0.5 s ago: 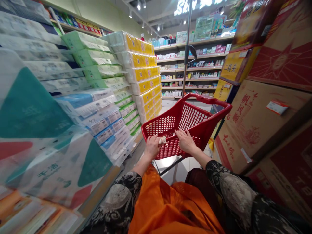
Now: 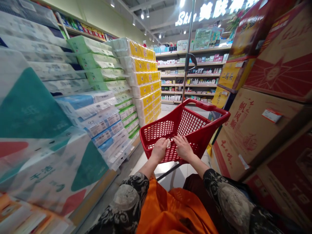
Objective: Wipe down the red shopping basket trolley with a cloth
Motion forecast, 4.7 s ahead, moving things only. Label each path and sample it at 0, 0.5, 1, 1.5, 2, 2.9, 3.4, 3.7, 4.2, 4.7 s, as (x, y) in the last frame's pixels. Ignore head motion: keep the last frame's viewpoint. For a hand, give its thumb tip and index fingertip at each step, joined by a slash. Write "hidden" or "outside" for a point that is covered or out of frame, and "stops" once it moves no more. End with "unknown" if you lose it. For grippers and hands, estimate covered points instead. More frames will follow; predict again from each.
red shopping basket trolley: (181, 134) (183, 134) (182, 132) (182, 132) (180, 132) (177, 130) (174, 129) (173, 131) (174, 131) (176, 129)
small white cloth: (168, 144) (165, 149) (174, 151) (175, 150) (166, 148) (170, 149) (162, 157) (157, 162) (159, 160) (161, 157)
left hand: (165, 145)/(169, 141) (162, 154)/(166, 149) (172, 153)/(177, 151) (174, 151)/(177, 147) (164, 148)/(167, 144) (168, 149)/(172, 146) unknown
right hand: (179, 147)/(173, 139) (186, 144)/(180, 139) (185, 145)/(180, 145) (185, 149)/(183, 143) (186, 151)/(186, 146) (183, 151)/(182, 147) (175, 150)/(175, 141) (160, 166)/(155, 157) (161, 162)/(156, 162) (161, 163)/(158, 153)

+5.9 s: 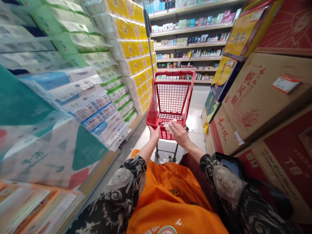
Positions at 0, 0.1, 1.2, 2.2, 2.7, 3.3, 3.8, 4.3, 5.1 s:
red shopping basket trolley: (171, 107) (170, 105) (156, 100) (157, 100) (158, 99) (157, 98) (158, 99) (158, 98) (162, 107)
small white cloth: (169, 127) (168, 125) (151, 117) (155, 117) (162, 117) (157, 125) (162, 121) (160, 122) (182, 120)
right hand: (172, 131)/(167, 126) (172, 127)/(168, 122) (154, 126)/(148, 123) (158, 126)/(152, 123) (163, 126)/(158, 122) (158, 131)/(154, 126) (162, 128)/(158, 127) (159, 127)/(155, 127) (184, 123)/(179, 118)

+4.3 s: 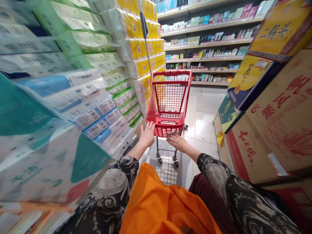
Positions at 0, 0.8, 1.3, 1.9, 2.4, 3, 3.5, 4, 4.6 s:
red shopping basket trolley: (169, 105) (174, 117) (186, 122) (193, 120) (185, 125) (181, 128) (182, 129) (186, 132) (182, 133)
small white cloth: (170, 134) (198, 135) (210, 145) (226, 144) (234, 142) (194, 133) (186, 135) (209, 139) (235, 144)
left hand: (152, 133)/(155, 124) (167, 148)/(172, 136) (193, 155)/(197, 140) (197, 142)/(194, 126) (176, 140)/(179, 124) (164, 140)/(167, 122) (179, 139)/(178, 132) (190, 134)/(196, 135) (164, 128)/(162, 118)
right hand: (169, 139)/(164, 138) (201, 139)/(194, 132) (214, 149)/(206, 142) (228, 150)/(223, 139) (237, 145)/(232, 134) (201, 138)/(195, 130) (193, 136)/(189, 128) unknown

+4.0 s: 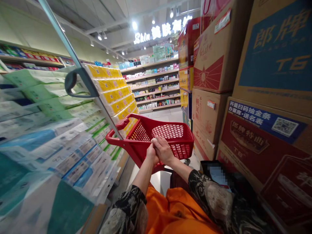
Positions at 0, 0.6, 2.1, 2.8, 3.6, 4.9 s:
small white cloth: (169, 140) (184, 139) (168, 136) (154, 140) (167, 138) (165, 138)
left hand: (155, 141)/(159, 140) (140, 144)/(138, 138) (141, 146)/(137, 137) (142, 148)/(137, 137) (142, 148)/(139, 137) (136, 149)/(134, 137)

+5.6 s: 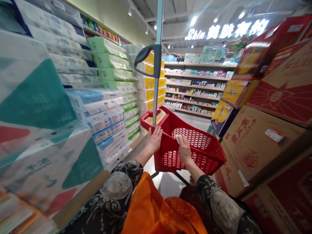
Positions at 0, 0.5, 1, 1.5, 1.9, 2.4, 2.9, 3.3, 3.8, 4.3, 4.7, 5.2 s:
small white cloth: (178, 138) (180, 141) (174, 137) (158, 152) (165, 145) (172, 136) (175, 146) (186, 152) (197, 161) (211, 164) (206, 166) (187, 142)
left hand: (158, 139)/(162, 130) (157, 136)/(161, 129) (154, 144)/(158, 133) (146, 161)/(150, 147) (164, 148)/(164, 146) (168, 150)/(169, 142) (164, 161)/(165, 150) (171, 164)/(173, 154) (187, 168)/(192, 159) (187, 170)/(192, 159) (185, 166)/(189, 155) (169, 145)/(171, 133)
right hand: (181, 144)/(177, 135) (184, 145)/(178, 138) (176, 142)/(170, 135) (157, 157)/(152, 156) (169, 146)/(164, 139) (175, 140)/(169, 136) (177, 151)/(172, 148) (189, 156)/(184, 152) (202, 165)/(196, 158) (214, 169)/(209, 160) (211, 169)/(206, 161) (190, 144)/(185, 137)

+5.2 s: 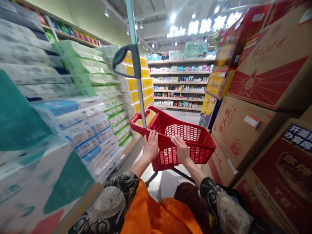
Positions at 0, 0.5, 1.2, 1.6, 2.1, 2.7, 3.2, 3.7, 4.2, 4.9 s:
red shopping basket trolley: (173, 140) (174, 141) (170, 148) (172, 146) (174, 143) (173, 138) stops
small white cloth: (174, 139) (156, 130) (135, 121) (138, 118) (152, 135) (168, 131) (172, 131) (177, 132) (179, 133) (188, 129)
left hand: (156, 146)/(157, 133) (145, 139)/(148, 126) (138, 140)/(141, 127) (135, 138)/(138, 125) (141, 133)/(139, 127) (154, 140)/(156, 133) (171, 140)/(168, 134) (174, 139)/(168, 128) (168, 135)/(161, 126) (157, 137)/(154, 127)
right hand: (177, 141)/(171, 135) (159, 133)/(151, 128) (140, 124)/(134, 122) (142, 124)/(135, 122) (155, 141)/(150, 135) (172, 136)/(169, 129) (176, 136)/(170, 129) (183, 136)/(176, 130) (180, 136)/(177, 130) (186, 133)/(182, 127)

